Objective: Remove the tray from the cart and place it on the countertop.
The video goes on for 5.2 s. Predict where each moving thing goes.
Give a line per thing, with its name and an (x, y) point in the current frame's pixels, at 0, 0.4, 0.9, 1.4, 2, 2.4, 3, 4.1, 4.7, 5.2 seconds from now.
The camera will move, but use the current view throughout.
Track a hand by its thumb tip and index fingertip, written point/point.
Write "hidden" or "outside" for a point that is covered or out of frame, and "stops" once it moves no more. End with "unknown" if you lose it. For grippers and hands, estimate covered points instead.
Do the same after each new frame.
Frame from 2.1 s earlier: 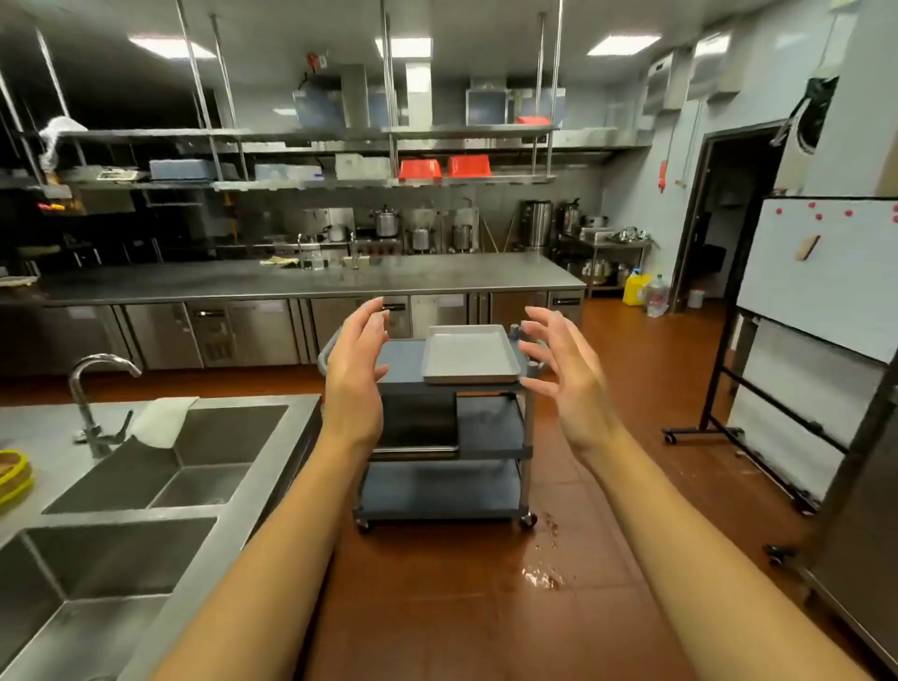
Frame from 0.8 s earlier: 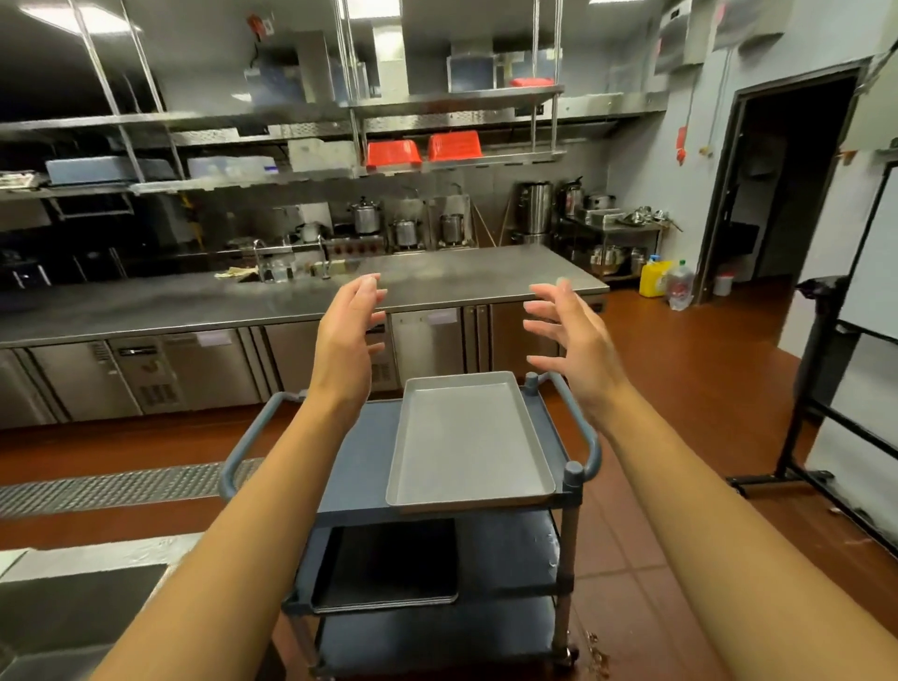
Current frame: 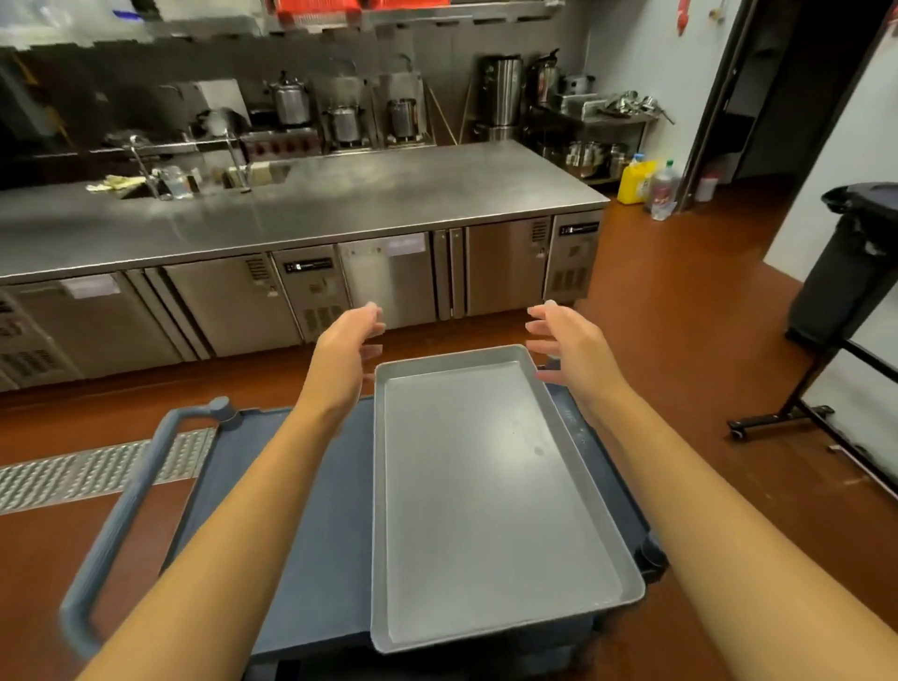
silver baking tray: (484, 484) (484, 484) (484, 484) (484, 484) (484, 461) (502, 429) (680, 427) (868, 363) (726, 247) (642, 210)
left hand: (366, 306)/(384, 313) (367, 391)/(382, 410) (371, 418)/(371, 448) (375, 417)/(385, 451) (379, 402)/(386, 439) (393, 341)/(402, 384) (573, 294)/(562, 345) (756, 270)/(730, 317) (646, 197)/(641, 234) (577, 175)/(566, 210)
right hand: (545, 305)/(530, 311) (545, 373)/(536, 390) (558, 387)/(559, 414) (565, 394)/(556, 424) (575, 380)/(562, 417) (615, 339)/(595, 380) (881, 350)/(834, 394) outside (797, 185)/(780, 216) (679, 160)/(670, 187)

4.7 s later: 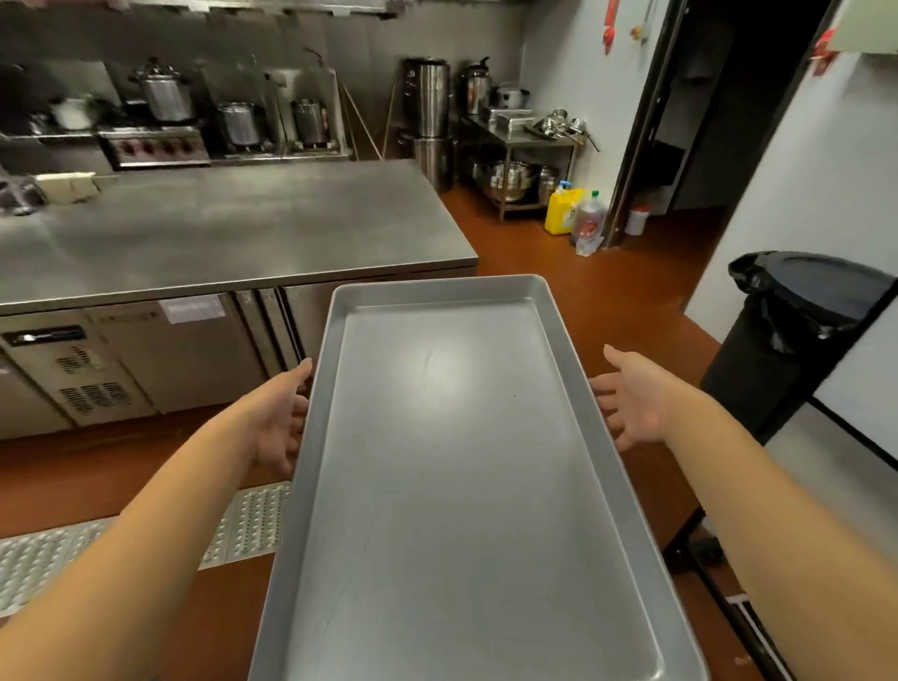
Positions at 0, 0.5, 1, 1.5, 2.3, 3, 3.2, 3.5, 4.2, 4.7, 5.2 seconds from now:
silver baking tray: (456, 470) (396, 342) (363, 288) (335, 243) (332, 230) (332, 233) (332, 233) (331, 233) (330, 221) stops
left hand: (316, 361)/(332, 415) (277, 278)/(279, 328) (270, 236)/(275, 279) (260, 193)/(264, 232) (283, 203)/(293, 220) (289, 213)/(297, 227) (288, 215)/(296, 231) (289, 214)/(297, 228) (309, 239)/(307, 244) (301, 263)/(300, 265) (297, 263)/(297, 267)
right hand: (599, 348)/(584, 387) (475, 249)/(472, 285) (429, 223)/(427, 253) (392, 195)/(395, 220) (375, 203)/(375, 222) (375, 210)/(373, 227) (373, 210)/(371, 226) (373, 211)/(374, 228) (352, 236)/(358, 236) (351, 256)/(358, 260) (361, 257)/(370, 261)

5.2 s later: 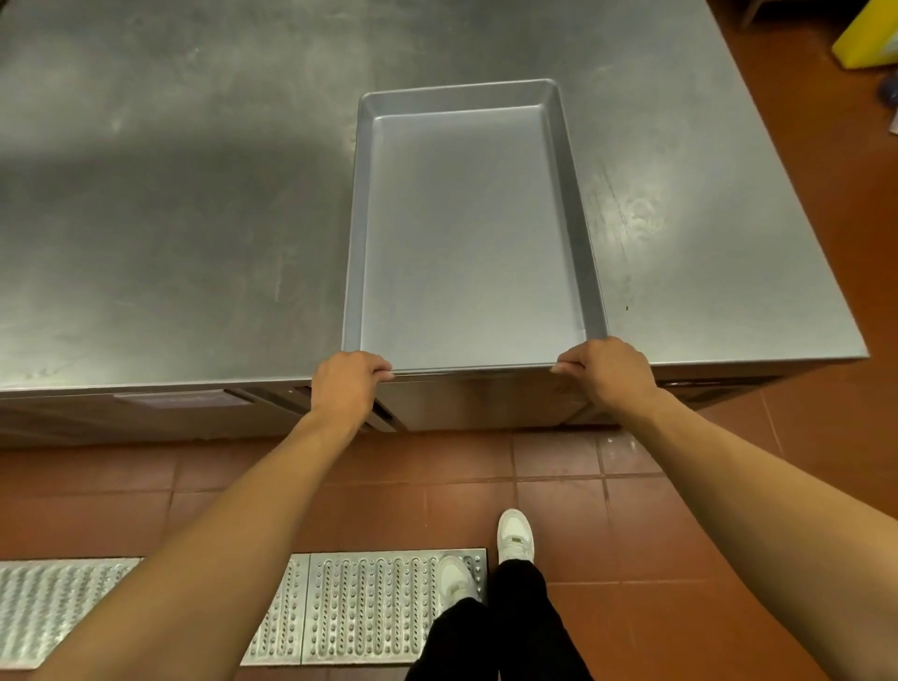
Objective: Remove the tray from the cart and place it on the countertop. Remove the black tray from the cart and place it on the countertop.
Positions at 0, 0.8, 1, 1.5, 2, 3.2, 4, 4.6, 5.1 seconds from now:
left hand: (387, 367)/(386, 364) (386, 370)/(387, 368) (385, 371)/(386, 369) (386, 372)/(388, 373) (383, 369)/(385, 371) (368, 317)/(352, 314) (75, 213)/(19, 190) unknown
right hand: (551, 362)/(577, 382) (555, 360)/(592, 377) (553, 361)/(585, 380) (555, 361)/(588, 383) (552, 364)/(585, 384) (583, 289)/(589, 295) (442, 154)/(461, 99) unknown

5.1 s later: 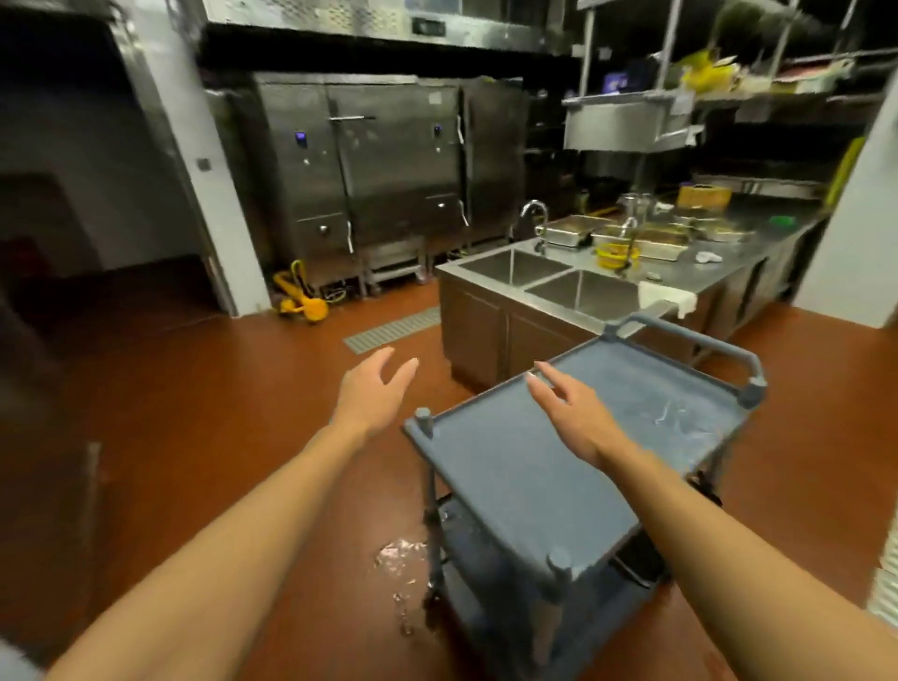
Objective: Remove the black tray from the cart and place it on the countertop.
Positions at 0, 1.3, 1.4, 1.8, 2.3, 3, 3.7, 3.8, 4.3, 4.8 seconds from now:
left hand: (416, 358)/(394, 348) (188, 309)/(182, 319) (204, 298)/(200, 309) (297, 272)/(297, 281) (391, 227)/(393, 235) (524, 243)/(537, 250) (507, 303)/(519, 319) (505, 315)/(513, 331) (519, 333)/(518, 340) (536, 336)/(536, 340)
right hand: (526, 377)/(534, 362) (273, 293)/(279, 301) (282, 287)/(289, 295) (343, 268)/(355, 280) (423, 237)/(435, 247) (509, 255)/(524, 271) (470, 315)/(481, 337) (469, 326)/(477, 349) (482, 333)/(485, 359) (496, 354)/(497, 361)

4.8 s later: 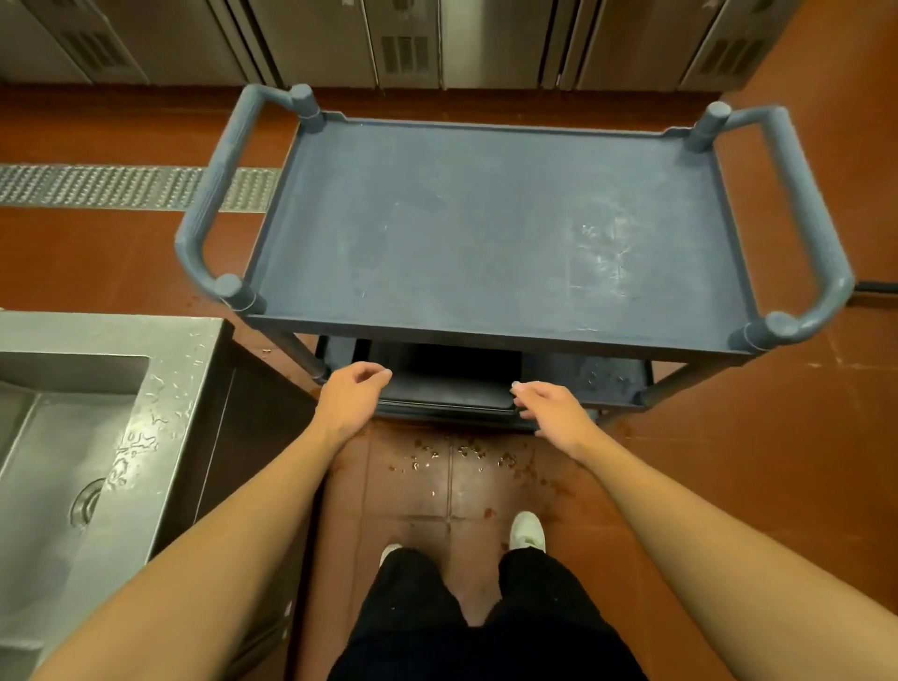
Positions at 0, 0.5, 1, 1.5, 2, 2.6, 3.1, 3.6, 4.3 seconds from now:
black baking tray: (442, 376) (442, 376) (442, 376) (442, 376) (442, 376) (441, 324) stops
left hand: (386, 370)/(391, 367) (360, 352)/(362, 348) (349, 302)/(357, 313) (358, 299)/(365, 313) (362, 294)/(365, 306) (366, 306)/(364, 302) (368, 304)/(359, 295) (366, 302)/(364, 299) (367, 308)/(368, 305)
right hand: (516, 383)/(507, 393) (473, 366)/(472, 366) (515, 312)/(515, 317) (522, 314)/(517, 316) (528, 312)/(522, 316) (524, 316)/(526, 317) stops

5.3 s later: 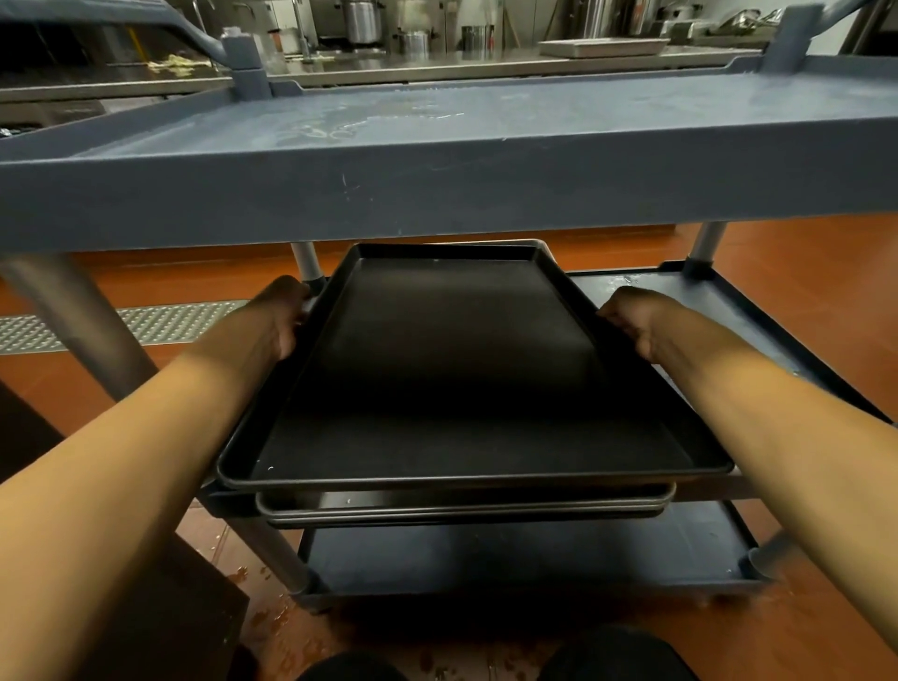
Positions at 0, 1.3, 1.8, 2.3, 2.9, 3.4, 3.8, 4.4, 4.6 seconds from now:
black baking tray: (460, 351) outside hidden hidden hidden hidden hidden outside outside
left hand: (315, 290)/(332, 304) (129, 472)/(242, 520) unknown
right hand: (604, 321)/(592, 323) outside/(843, 475) unknown

